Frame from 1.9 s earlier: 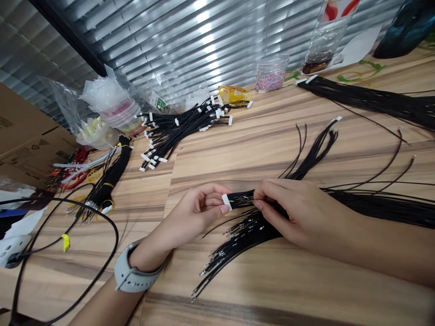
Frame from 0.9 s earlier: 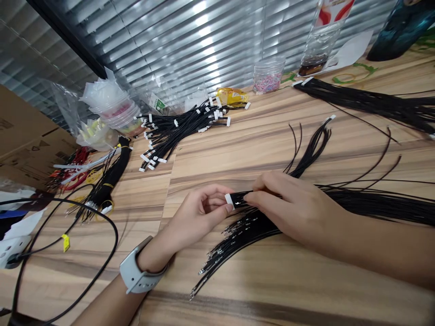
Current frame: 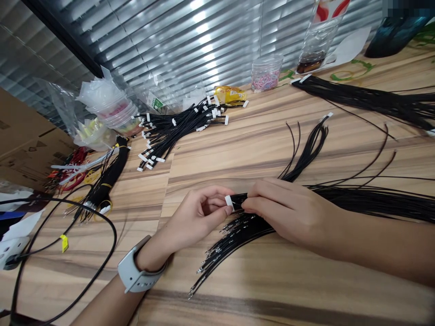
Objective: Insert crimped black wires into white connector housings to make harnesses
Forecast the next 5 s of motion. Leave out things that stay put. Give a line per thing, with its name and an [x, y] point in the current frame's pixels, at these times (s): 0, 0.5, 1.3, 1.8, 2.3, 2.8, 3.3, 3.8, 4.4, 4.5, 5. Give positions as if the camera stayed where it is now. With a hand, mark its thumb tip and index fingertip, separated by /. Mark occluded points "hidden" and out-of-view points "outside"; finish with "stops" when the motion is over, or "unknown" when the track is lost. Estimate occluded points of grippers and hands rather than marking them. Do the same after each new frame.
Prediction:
black wire harness with white connectors: [290, 177] [295, 177] [281, 181] [277, 177] [274, 179] [265, 183] [272, 174] [273, 172] [279, 166] [279, 167] [278, 169]
left hand: [235, 207]/[239, 199] [240, 210]/[247, 200] [226, 202]/[232, 188] [221, 197]/[222, 182] [220, 197]/[223, 183] [217, 200]/[224, 188] [219, 198]/[222, 184] [217, 195]/[223, 187] [220, 197]/[224, 190] stops
right hand: [255, 207]/[246, 209] [253, 203]/[247, 207] [254, 231]/[251, 238] [253, 208]/[240, 210] [249, 247]/[233, 245] [229, 232]/[224, 236] [236, 201]/[233, 209] [240, 194]/[227, 202] [239, 192]/[227, 188] [239, 192]/[228, 185] [243, 191]/[231, 179]

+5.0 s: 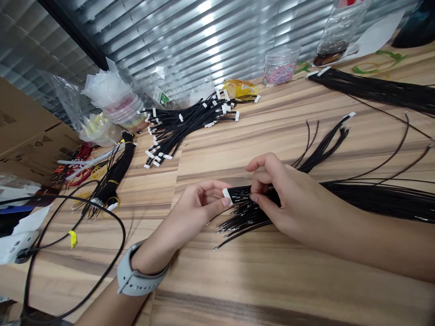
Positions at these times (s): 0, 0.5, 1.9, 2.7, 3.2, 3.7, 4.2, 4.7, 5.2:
black wire harness with white connectors: [302, 169] [307, 160] [296, 162] [295, 164] [293, 166] [295, 163] [299, 161] [298, 163] [293, 169]
left hand: [236, 199]/[234, 191] [235, 194]/[231, 184] [237, 195]/[233, 185] [237, 197]/[234, 187] [239, 198]/[238, 188] [239, 198]/[237, 188] [240, 198]/[238, 188] [239, 200]/[240, 192] [237, 206]/[250, 196]
right hand: [260, 192]/[248, 178] [254, 196]/[239, 199] [254, 187]/[250, 197] [254, 190]/[251, 200] [250, 192]/[248, 198] [248, 195]/[247, 202] [247, 200]/[246, 201] [248, 199]/[241, 200] [252, 198]/[249, 213]

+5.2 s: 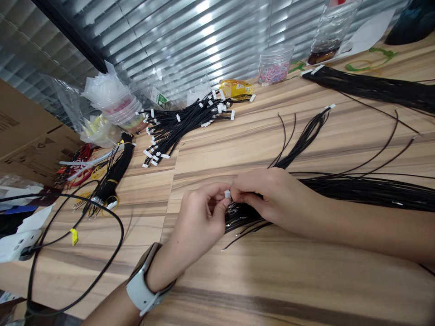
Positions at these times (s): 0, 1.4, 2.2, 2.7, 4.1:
black wire harness with white connectors: [282, 165] [286, 162] [293, 148] [282, 162] [283, 166]
left hand: [230, 202]/[243, 193] [228, 192]/[230, 182] [226, 185]/[224, 176] [228, 191]/[227, 180] [231, 193]/[232, 182]
right hand: [243, 194]/[240, 208] [243, 188]/[244, 197] [243, 176]/[239, 184] [244, 189]/[237, 193] [244, 191]/[231, 193]

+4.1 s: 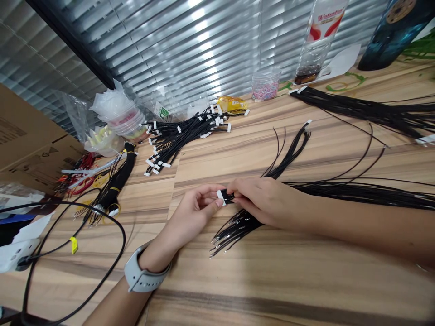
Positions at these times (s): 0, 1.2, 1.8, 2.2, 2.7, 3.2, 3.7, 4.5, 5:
black wire harness with white connectors: [273, 175] [276, 162] [262, 170] [270, 170] [267, 173] stops
left hand: [228, 200]/[229, 189] [221, 195]/[224, 184] [214, 192]/[215, 184] [226, 200]/[225, 189] stops
right hand: [239, 198]/[228, 199] [238, 193]/[235, 196] [241, 202]/[244, 209] [236, 193]/[233, 198] [238, 198]/[227, 200] [237, 199]/[238, 204] [238, 198]/[236, 204] [240, 197]/[238, 201] [239, 198]/[239, 202]

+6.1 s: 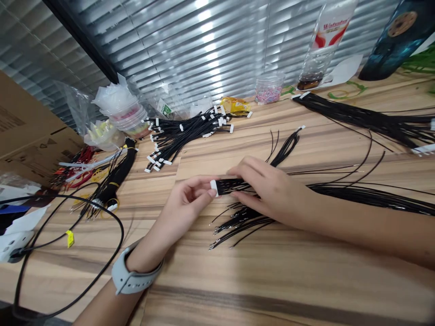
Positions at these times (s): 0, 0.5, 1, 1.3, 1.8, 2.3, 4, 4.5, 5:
black wire harness with white connectors: [272, 165] [272, 164] [302, 162] [304, 160] [334, 116] outside [353, 117] [365, 112] [365, 112]
bundle of loose crimped black wires: [323, 192] [323, 192] [323, 192] [323, 192] [323, 192] [323, 192] [323, 192] [323, 192] [306, 197]
left hand: [222, 190]/[223, 181] [282, 218]/[261, 175] [301, 213]/[289, 186] [330, 239]/[320, 197] [365, 236]/[287, 167] [330, 226]/[308, 183] [260, 228]/[249, 187] [217, 245]/[201, 206] unknown
right hand: [235, 191]/[228, 179] [238, 170]/[234, 175] [253, 140]/[253, 147] [254, 128]/[242, 141] [324, 19]/[283, 70] [376, 63]/[341, 56] [357, 116]/[353, 99] unknown

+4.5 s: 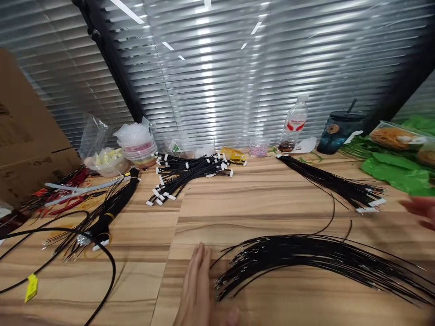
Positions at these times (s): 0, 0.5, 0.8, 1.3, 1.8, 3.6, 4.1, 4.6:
bundle of loose crimped black wires: [309, 251] [297, 242] [302, 246] [308, 247] [308, 247] [313, 250] [302, 245] [306, 247]
single crimped black wire: [324, 229] [324, 229] [328, 227] [328, 221] [304, 229] [284, 224] [284, 224] hidden

